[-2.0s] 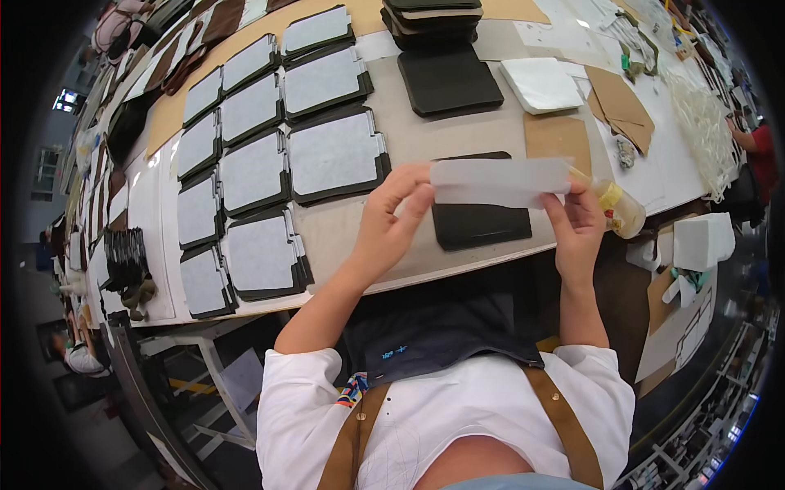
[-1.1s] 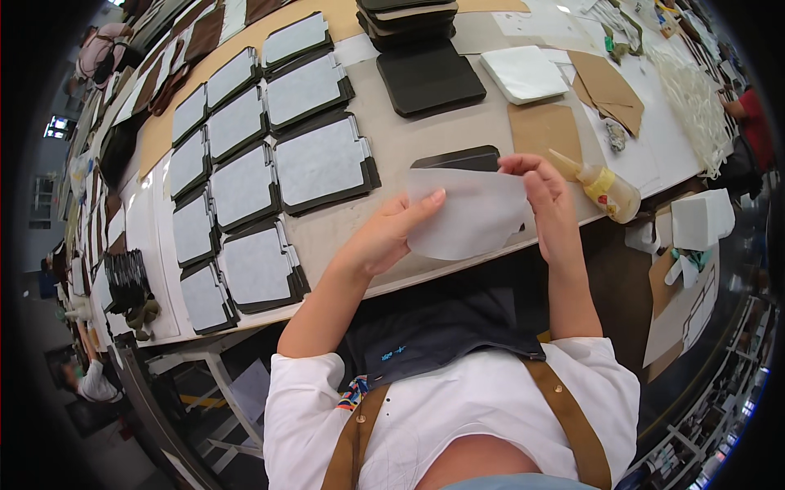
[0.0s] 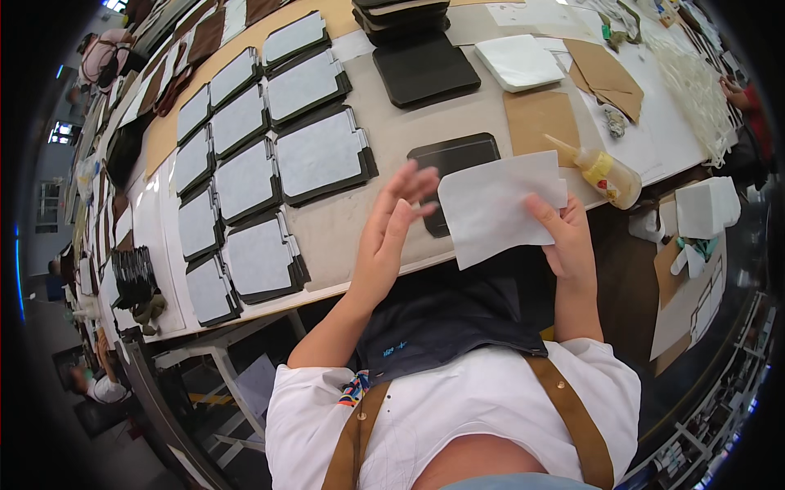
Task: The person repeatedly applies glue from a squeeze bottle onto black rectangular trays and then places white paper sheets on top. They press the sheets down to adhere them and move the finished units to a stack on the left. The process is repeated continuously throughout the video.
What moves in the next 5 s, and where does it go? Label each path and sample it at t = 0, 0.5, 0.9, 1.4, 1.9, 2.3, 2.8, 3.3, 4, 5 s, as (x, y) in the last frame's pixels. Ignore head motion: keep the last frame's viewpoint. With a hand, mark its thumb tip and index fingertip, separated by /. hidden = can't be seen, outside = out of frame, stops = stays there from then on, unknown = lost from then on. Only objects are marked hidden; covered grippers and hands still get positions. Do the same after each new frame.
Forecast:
white paper sheet: (500, 207) (472, 199) (478, 191) (477, 182) (476, 222) (468, 226) (471, 184) (467, 182) stops
left hand: (416, 206)/(419, 169) (438, 196)/(441, 184) (406, 211)/(436, 180) (419, 209)/(426, 165) (448, 208)/(457, 176) (424, 194)/(433, 169) (440, 203)/(435, 170) (439, 202)/(427, 173) (440, 205)/(426, 175) (425, 216)/(410, 182)
right hand: (531, 201)/(519, 186) (513, 195)/(499, 180) (532, 202)/(522, 193) (537, 201)/(529, 191) (519, 219)/(513, 189) (500, 217)/(499, 211) (504, 174)/(511, 172) (499, 170)/(509, 167) (497, 171)/(496, 153) (506, 173)/(509, 149)

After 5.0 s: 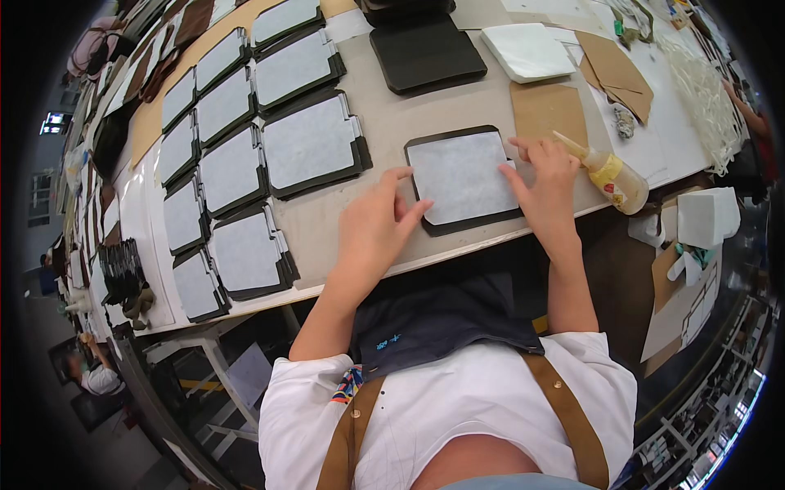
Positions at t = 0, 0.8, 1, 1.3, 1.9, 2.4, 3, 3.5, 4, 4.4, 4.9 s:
white paper sheet: (462, 178) (461, 178) (460, 176) (461, 175) (461, 175) (456, 177) (466, 180) (332, 147) (314, 141) (289, 90) (293, 67)
black rectangular tray: (462, 179) (462, 179) (462, 179) (462, 179) (462, 179) (462, 179) (464, 182) (332, 147) (316, 142) (290, 89) (296, 70)
left hand: (421, 210)/(406, 173) (427, 230)/(438, 189) (427, 261)/(439, 206) (433, 271)/(436, 205) (448, 282)/(457, 221) (429, 213)/(420, 170) (425, 188)/(409, 158) (293, 148)/(290, 150) (275, 139)/(271, 142) (248, 100)/(251, 104) (247, 95)/(238, 90)
right hand: (509, 167)/(514, 143) (513, 198)/(505, 161) (516, 219)/(508, 180) (507, 225)/(523, 167) (484, 264)/(489, 215) (480, 153)/(472, 131) (465, 141)/(469, 133) (557, 164)/(558, 150) (549, 169)/(552, 158) (550, 170)/(552, 157) (602, 176)/(613, 163)

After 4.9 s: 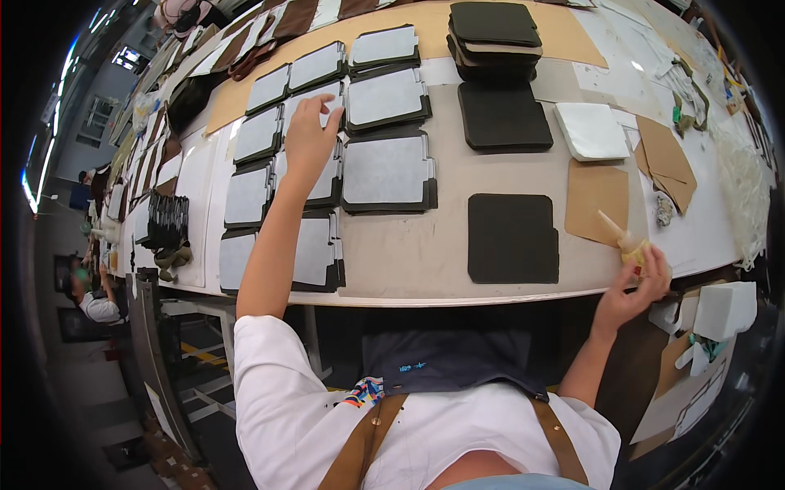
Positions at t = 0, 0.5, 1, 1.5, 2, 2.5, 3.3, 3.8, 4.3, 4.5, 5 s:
glue squeeze bottle with yellow label: (639, 257) (656, 270) (641, 250) (649, 254) (618, 249) (619, 248) (618, 248) (597, 250) (545, 244) (538, 237) (551, 196)
left hand: (340, 109)/(331, 101) (453, 185)/(451, 183) (491, 238)/(493, 224) (551, 291)/(563, 250) (461, 184)/(466, 178) (448, 176)/(452, 172) (448, 176)/(451, 172) stops
right hand: (634, 258)/(645, 247) (670, 285)/(675, 270) (650, 264)/(678, 244) (661, 271)/(680, 255) (623, 256)/(649, 243) (627, 254)/(650, 243) (626, 255)/(648, 244) (599, 256)/(634, 242) (534, 257)/(583, 227) (527, 253)/(574, 211) (561, 200)/(580, 152)

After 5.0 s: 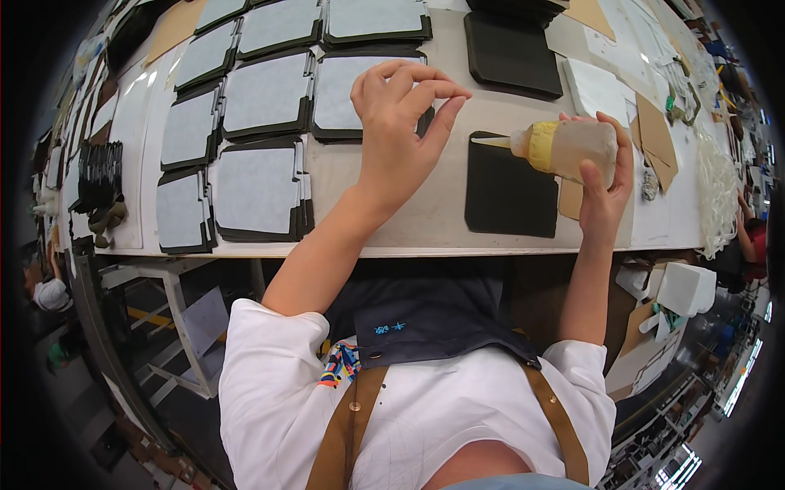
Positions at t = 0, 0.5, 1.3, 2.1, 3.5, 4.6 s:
glue squeeze bottle with yellow label: (564, 149) (563, 174) (637, 174) (630, 180) (629, 209) (595, 296)
right hand: (581, 158)/(599, 113) (585, 184)/(588, 128) (670, 194)/(660, 153) (654, 199)/(652, 148) (649, 235)/(650, 170) (594, 310)/(629, 297)

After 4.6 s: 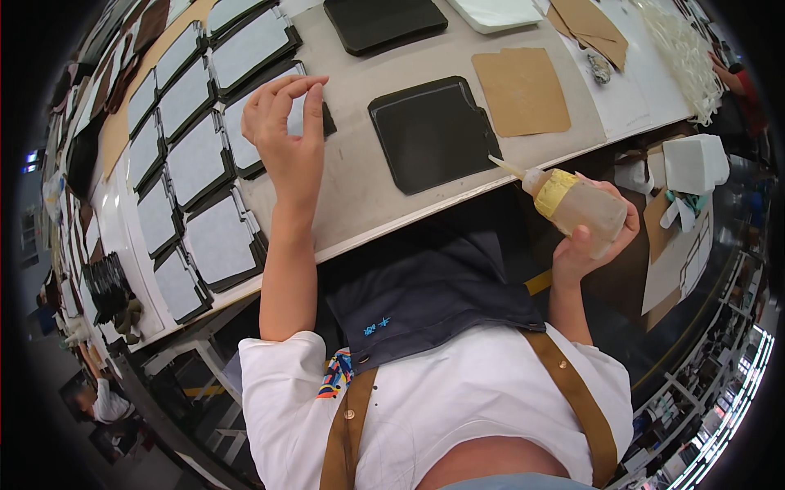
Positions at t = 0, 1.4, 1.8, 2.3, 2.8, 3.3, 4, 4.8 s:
glue squeeze bottle with yellow label: (578, 209) (599, 117) stops
white paper sheet: hidden hidden (488, 3) (478, 4) outside (456, 112) (443, 133) (436, 135)
left hand: (319, 89)/(321, 83) (326, 100)/(327, 92) (334, 97)/(335, 90) (478, 39)/(476, 17) outside/(526, 3) (415, 78)/(441, 69) (409, 160)/(361, 105) (410, 163)/(390, 131)
right hand: (580, 225)/(623, 196) (611, 110)/(656, 107) (482, 37)/(482, 32) (491, 5)/(495, 11) (538, 41)/(542, 22) (498, 99)/(489, 80) (480, 128)/(483, 126) (473, 127)/(478, 117)

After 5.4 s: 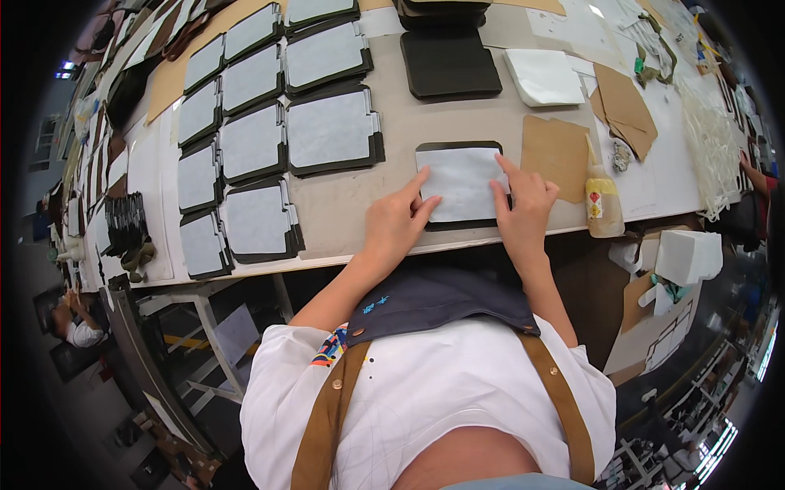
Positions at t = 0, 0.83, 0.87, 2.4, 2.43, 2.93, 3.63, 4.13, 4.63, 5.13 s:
black rectangular tray: (461, 185) (461, 185) (461, 185) (461, 185) (461, 185) (461, 185) (461, 183) (453, 194) (343, 125) (345, 127)
white paper sheet: (461, 185) (461, 185) (461, 185) (460, 184) (461, 183) (459, 182) (458, 182) (451, 192) (342, 125) (343, 126)
left hand: (435, 202)/(427, 170) (429, 205)/(421, 172) (427, 205)/(420, 172) (388, 211)/(426, 199) (390, 209)/(425, 193) (430, 229)/(428, 176) (393, 225)/(399, 215) (409, 192)/(418, 199) (311, 121)/(310, 120) (309, 138)/(295, 134)
right hand: (494, 184)/(498, 164) (498, 185)/(505, 166) (500, 186)/(507, 165) (517, 223)/(508, 204) (515, 221)/(513, 198) (493, 228)/(524, 182) (470, 227)/(476, 222) (471, 234)/(477, 234) (554, 205)/(561, 190) (594, 210)/(625, 205)

